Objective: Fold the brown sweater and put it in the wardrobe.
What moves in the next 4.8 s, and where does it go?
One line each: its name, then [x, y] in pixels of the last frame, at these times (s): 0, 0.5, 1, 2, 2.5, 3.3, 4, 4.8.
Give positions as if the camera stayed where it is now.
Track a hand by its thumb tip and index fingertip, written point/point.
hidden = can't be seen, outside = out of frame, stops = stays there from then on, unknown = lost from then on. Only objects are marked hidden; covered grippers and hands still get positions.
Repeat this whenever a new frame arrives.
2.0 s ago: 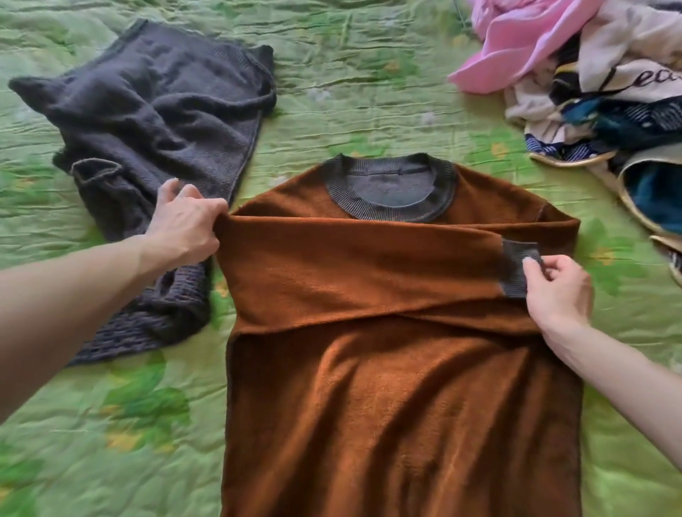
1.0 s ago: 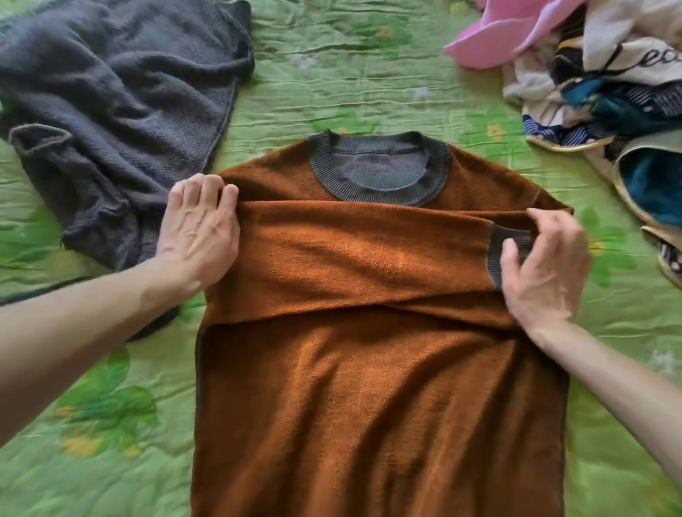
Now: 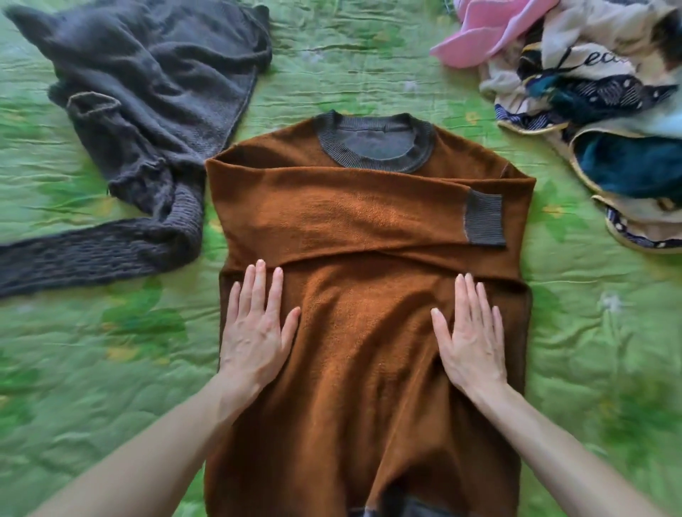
brown sweater: [368, 314] [366, 328] [373, 341] [382, 360] [380, 366] [380, 354] [384, 343] [383, 306]
left hand: [292, 309]/[272, 272] [255, 435]/[243, 393] [241, 516]/[211, 504] outside outside/[255, 499] outside/[268, 495] outside [228, 407]/[232, 411]
right hand: [439, 312]/[462, 279] [461, 458]/[492, 426] [524, 515]/[538, 515] outside [521, 515]/[533, 473] outside/[533, 484] outside [557, 422]/[558, 435]

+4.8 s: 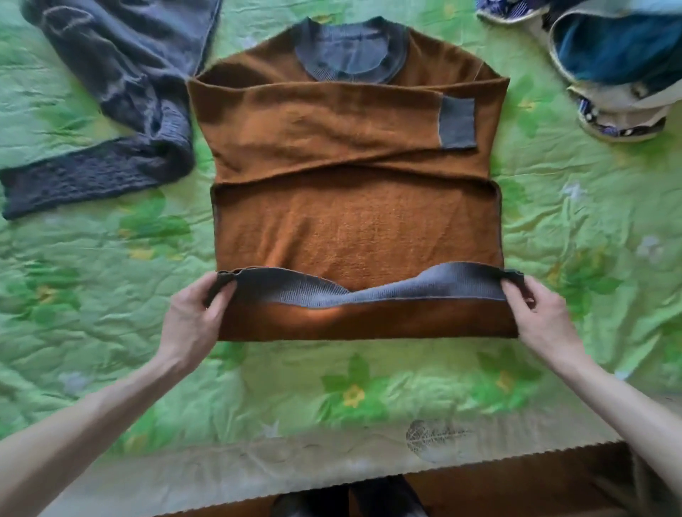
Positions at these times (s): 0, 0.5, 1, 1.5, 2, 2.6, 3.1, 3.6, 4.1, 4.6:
brown sweater: [357, 197] [349, 161] [351, 159] [356, 161] [357, 168] [351, 163] [348, 168] [357, 167] [359, 178] [358, 197]
left hand: [233, 285]/[237, 288] [206, 181]/[212, 182] [222, 176]/[216, 187] [300, 212]/[293, 172] [294, 115]/[287, 84] [299, 69]/[292, 43] [301, 71]/[293, 41] [289, 49]/[294, 16] [284, 104]/[286, 94] [244, 114]/[228, 84]
right hand: [503, 284]/[505, 296] [504, 172]/[499, 183] [490, 172]/[498, 182] [430, 200]/[445, 166] [431, 123]/[439, 118] [428, 96]/[437, 57] [448, 117]/[464, 111] [411, 61]/[416, 31] [441, 115]/[446, 107] [454, 96]/[483, 77]

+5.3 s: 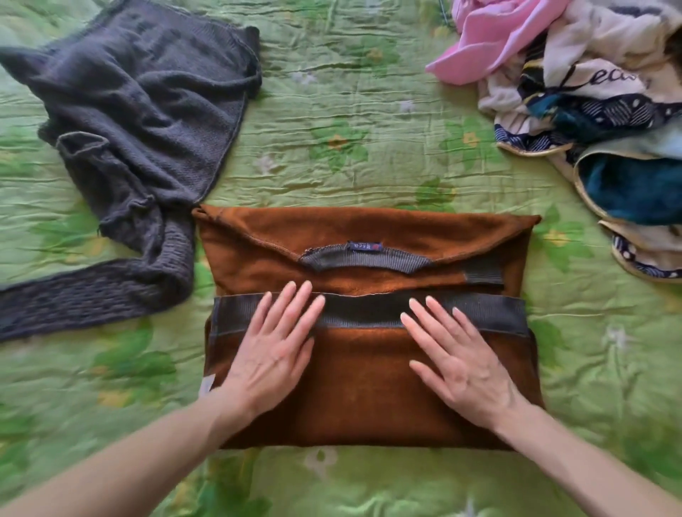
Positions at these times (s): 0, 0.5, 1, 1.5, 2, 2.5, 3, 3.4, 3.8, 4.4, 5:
brown sweater: [370, 328] [371, 329] [371, 324] [380, 280] [369, 236] [367, 237] [365, 245] [363, 246] [361, 245] [371, 238] [295, 221]
left hand: [307, 337]/[315, 296] [264, 428]/[261, 361] [204, 431]/[264, 376] [194, 295]/[194, 295] [205, 180]/[204, 197] [279, 197]/[269, 177] [296, 237]/[278, 197] [275, 226]/[254, 195] [336, 252]/[322, 212] [440, 234]/[435, 213] [292, 213]/[291, 195]
right hand: [415, 358]/[410, 314] [466, 402]/[476, 350] [560, 444]/[511, 378] [577, 287]/[579, 292] [533, 196]/[540, 208] [444, 194]/[466, 166] [439, 225]/[454, 196] [483, 232]/[509, 205] [494, 246]/[550, 235] [495, 215]/[490, 205] [341, 242]/[331, 200]

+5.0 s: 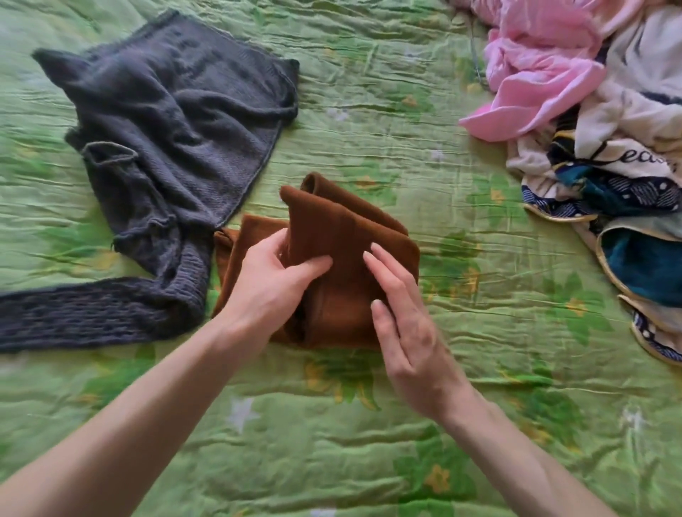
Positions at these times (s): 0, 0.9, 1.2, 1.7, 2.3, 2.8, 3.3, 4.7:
brown sweater: [330, 272] [305, 279] [306, 280] [306, 281] [313, 310] [552, 281] hidden hidden
left hand: [327, 262]/[329, 243] [289, 266]/[272, 227] [288, 262]/[267, 222] [274, 259]/[213, 256] [269, 291]/[261, 293] unknown
right hand: [377, 300]/[372, 255] [316, 282]/[341, 240] [313, 280]/[340, 239] [341, 271]/[386, 244] [362, 305]/[384, 291] unknown

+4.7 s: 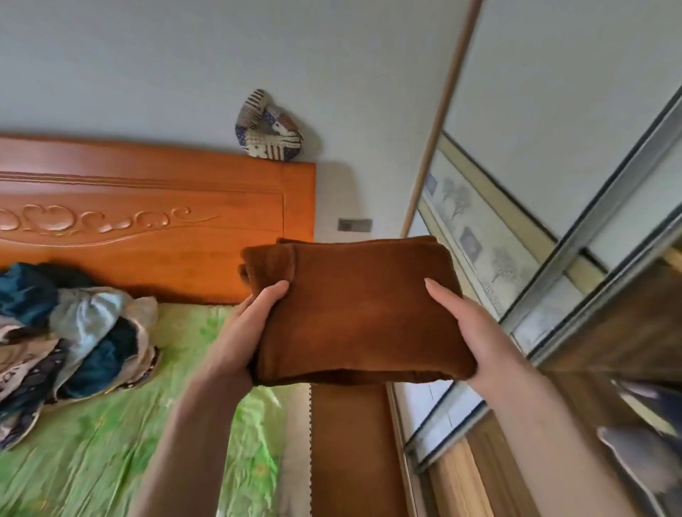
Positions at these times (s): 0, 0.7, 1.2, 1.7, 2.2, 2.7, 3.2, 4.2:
brown sweater: [360, 311] [600, 383] outside outside outside outside outside outside
left hand: [288, 281]/[296, 288] [525, 320]/[504, 325] unknown
right hand: [427, 280]/[413, 287] outside outside outside unknown

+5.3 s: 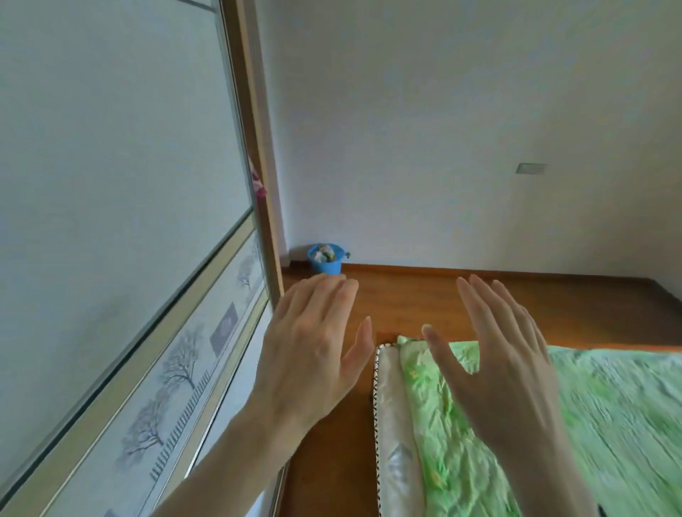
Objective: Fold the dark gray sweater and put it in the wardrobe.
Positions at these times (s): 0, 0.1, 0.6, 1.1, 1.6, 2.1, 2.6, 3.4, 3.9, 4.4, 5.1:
left hand: [366, 316]/[351, 285] [399, 307]/[384, 277] [607, 342]/[600, 319] outside outside outside outside outside outside outside outside
right hand: [428, 328]/[462, 279] [465, 324]/[499, 282] outside outside outside outside outside outside outside outside outside

